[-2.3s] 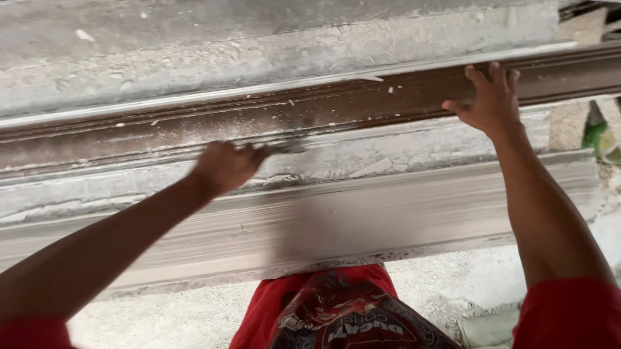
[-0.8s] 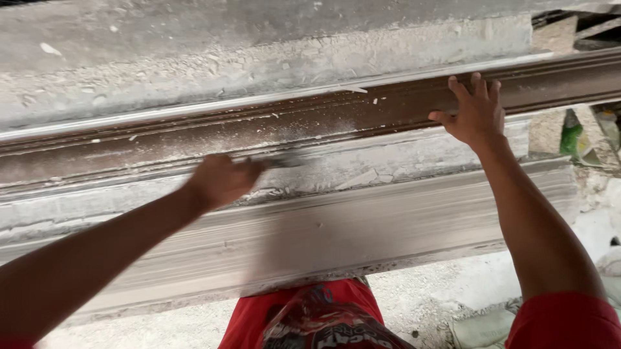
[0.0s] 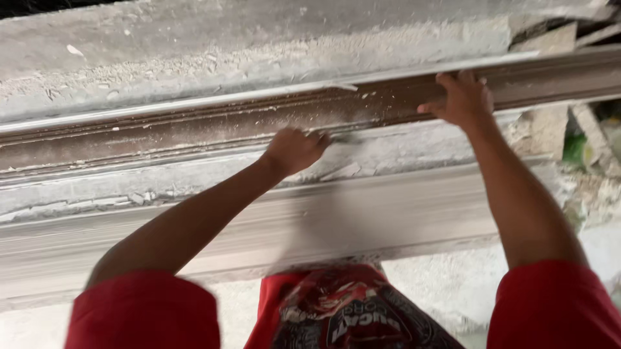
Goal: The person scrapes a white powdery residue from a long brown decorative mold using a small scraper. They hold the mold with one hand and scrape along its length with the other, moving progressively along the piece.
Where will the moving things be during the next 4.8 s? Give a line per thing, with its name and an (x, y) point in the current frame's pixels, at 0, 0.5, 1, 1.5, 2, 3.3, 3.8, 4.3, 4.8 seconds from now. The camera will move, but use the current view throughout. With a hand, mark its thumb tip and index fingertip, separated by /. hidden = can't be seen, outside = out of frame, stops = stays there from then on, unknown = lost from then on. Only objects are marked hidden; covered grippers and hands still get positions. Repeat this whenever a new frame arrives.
small metal scraper: (335, 139) (327, 136) (239, 139) (257, 144) (308, 137) (285, 153) (301, 146) (327, 145) (365, 133)
long brown decorative mold: (310, 112) (313, 107) (297, 109) (312, 114) (317, 110) (322, 116) (324, 112) (340, 112) (338, 107)
left hand: (313, 145)/(319, 131) (297, 144)/(305, 130) (232, 150)/(226, 141) (249, 158)/(256, 141) (290, 148)/(300, 133) (270, 160)/(288, 145) (287, 153)/(298, 140) (313, 150)/(322, 139) (350, 138)/(350, 128)
right hand: (417, 110)/(439, 75) (404, 105)/(421, 72) (466, 102)/(485, 66) (476, 102)/(499, 64) (477, 100)/(500, 61) (473, 110)/(494, 75) (469, 103)/(492, 64) (471, 104)/(495, 64) (467, 101)/(490, 61)

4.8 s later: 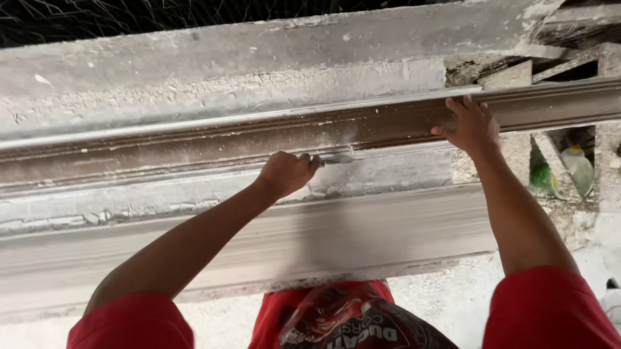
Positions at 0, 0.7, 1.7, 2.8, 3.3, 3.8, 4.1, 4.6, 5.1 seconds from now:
small metal scraper: (330, 159) (328, 149) (284, 173) (305, 178) (289, 178) (301, 179) (372, 170) (373, 170) (320, 172)
long brown decorative mold: (310, 133) (328, 130) (316, 139) (335, 147) (319, 143) (335, 145) (339, 144) (337, 144) (315, 142)
left hand: (315, 163)/(316, 154) (307, 153)/(306, 160) (253, 186)/(271, 171) (291, 186)/(303, 172) (300, 190)/(310, 176) (298, 186)/(307, 173) (349, 179)/(357, 170) (346, 185)/(353, 172) (279, 176)/(295, 167)
right hand: (429, 131)/(449, 94) (526, 108)/(508, 114) (421, 125)/(443, 90) (424, 140)/(445, 103) (425, 135)/(446, 97) (421, 140)/(442, 102) (421, 138)/(443, 100) (422, 137)/(444, 99) (423, 134)/(446, 95)

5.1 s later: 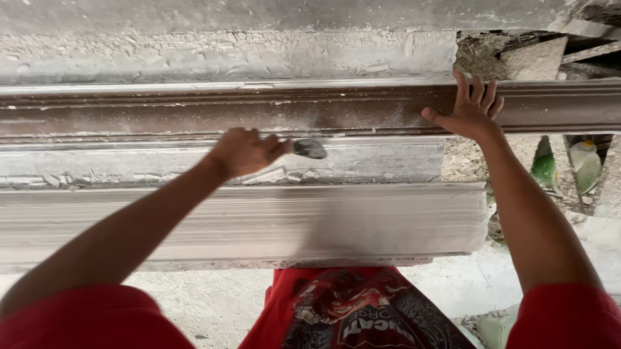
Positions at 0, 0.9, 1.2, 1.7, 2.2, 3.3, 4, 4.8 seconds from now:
small metal scraper: (304, 148) (328, 140) (319, 139) (356, 143) (403, 145) (300, 144) (396, 132) (380, 140)
long brown decorative mold: (306, 111) (313, 108) (304, 104) (309, 106) (316, 110) (320, 105) (316, 109) (320, 113)
left hand: (258, 149)/(276, 140) (288, 153)/(299, 138) (283, 146)/(300, 131) (322, 156)/(328, 145) (356, 159)/(360, 151) (307, 155)/(314, 142) (360, 142)/(359, 145) (349, 152)/(370, 139)
right hand: (424, 116)/(459, 71) (421, 109)/(457, 63) (420, 103)/(455, 60) (419, 110)/(452, 64) (420, 112)/(453, 71) (414, 107)/(444, 64) (412, 96)/(435, 72) (443, 124)/(462, 89)

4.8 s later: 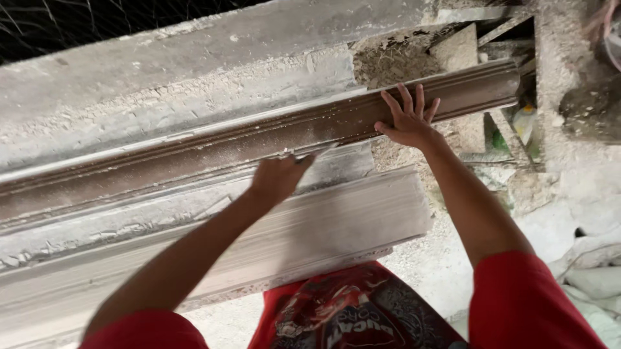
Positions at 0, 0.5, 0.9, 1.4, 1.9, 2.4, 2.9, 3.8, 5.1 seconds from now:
small metal scraper: (315, 153) (301, 156) (320, 152) (319, 153) (264, 178) (215, 190) (222, 185) (290, 170) (349, 154)
left hand: (291, 170)/(307, 154) (291, 170)/(304, 154) (306, 160)/(317, 146) (291, 165)/(305, 152) (243, 188)/(249, 176) (189, 196)/(206, 183) (212, 193)/(225, 177) (282, 175)/(289, 163) (309, 164)/(323, 148)
right hand: (375, 126)/(383, 92) (378, 124)/(384, 95) (383, 120)/(384, 96) stops

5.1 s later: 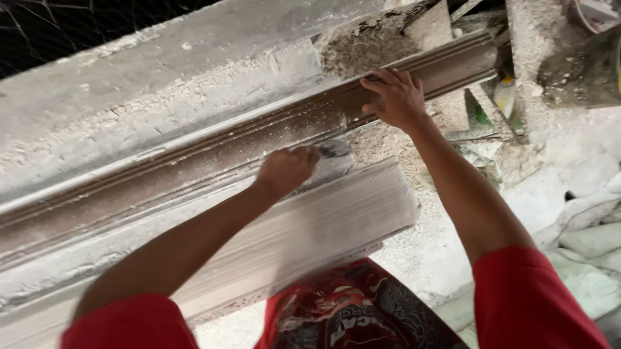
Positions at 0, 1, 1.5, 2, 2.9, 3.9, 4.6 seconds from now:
small metal scraper: (328, 150) (320, 149) (304, 147) (299, 153) (311, 149) (410, 111) (363, 135)
long brown decorative mold: (252, 143) (249, 142) (248, 137) (251, 143) (250, 144) (265, 136) (227, 141)
left hand: (288, 166)/(301, 148) (292, 168)/(298, 148) (286, 170)/(294, 148) (294, 169)/(307, 154) (306, 167)/(314, 152) (398, 128)/(403, 118) (369, 162)/(367, 139)
right hand: (363, 110)/(363, 81) (359, 105)/(360, 75) (429, 81)/(432, 85) (427, 86)/(416, 92) (424, 90)/(414, 98) (469, 62)/(465, 61) (467, 59)/(455, 63)

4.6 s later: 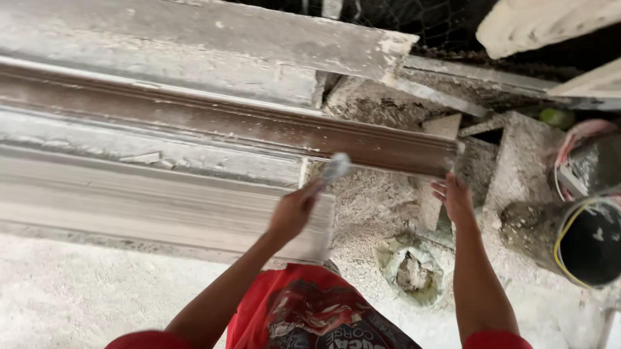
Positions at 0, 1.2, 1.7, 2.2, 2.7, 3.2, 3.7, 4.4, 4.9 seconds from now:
small metal scraper: (328, 174) (70, 279) outside outside outside outside outside outside outside
long brown decorative mold: (228, 124) (147, 24) (147, 24) (147, 24) (147, 24) (147, 24) outside outside outside
left hand: (320, 199)/(329, 180) (90, 294)/(75, 282) outside outside outside outside outside outside outside
right hand: (448, 168)/(441, 167) (247, 202)/(258, 188) (51, 286)/(74, 282) outside outside outside outside outside outside

